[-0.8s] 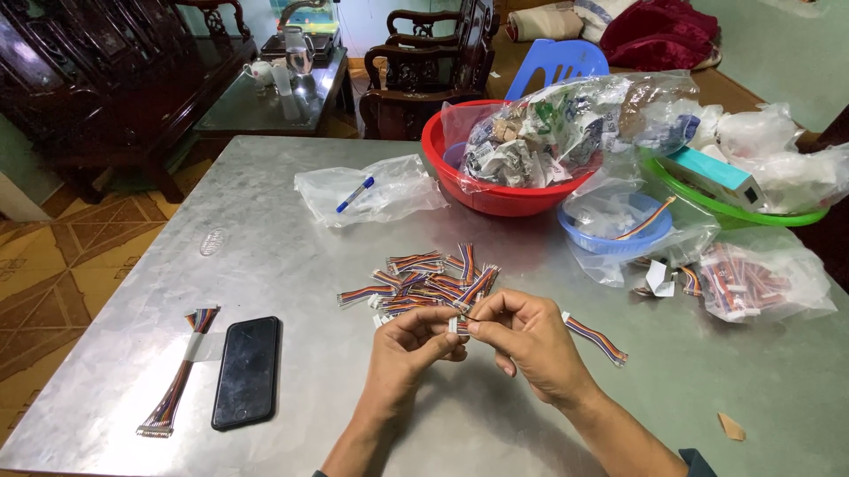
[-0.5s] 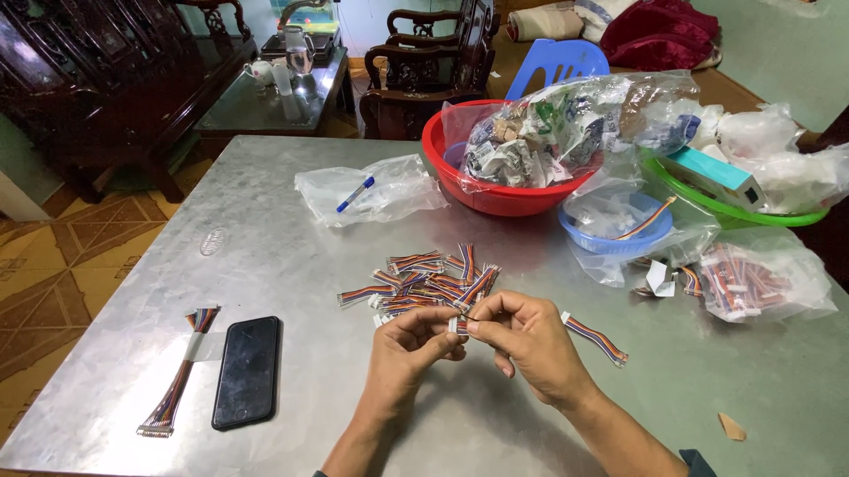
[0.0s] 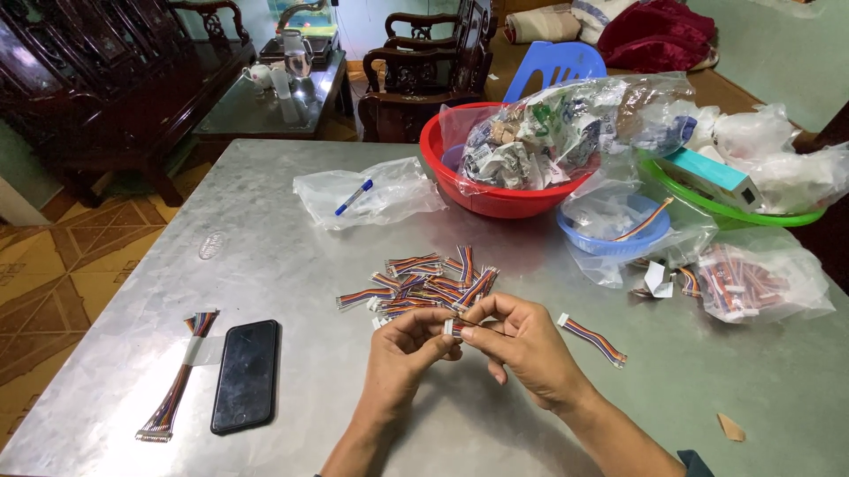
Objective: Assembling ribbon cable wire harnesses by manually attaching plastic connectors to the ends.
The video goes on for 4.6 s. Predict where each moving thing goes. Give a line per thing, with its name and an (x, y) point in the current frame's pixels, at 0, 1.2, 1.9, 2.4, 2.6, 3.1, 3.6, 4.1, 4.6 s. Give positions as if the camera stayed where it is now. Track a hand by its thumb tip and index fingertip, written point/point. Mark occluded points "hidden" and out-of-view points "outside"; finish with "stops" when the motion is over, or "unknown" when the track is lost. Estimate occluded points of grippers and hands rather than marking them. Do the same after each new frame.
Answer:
right hand: (461, 330)/(464, 328) (467, 326)/(472, 330) (471, 330)/(484, 334) (469, 330)/(479, 335) (467, 329)/(476, 334) (466, 327)/(471, 333) (465, 330)/(470, 334) (462, 331)/(468, 338) (472, 323)/(474, 334)

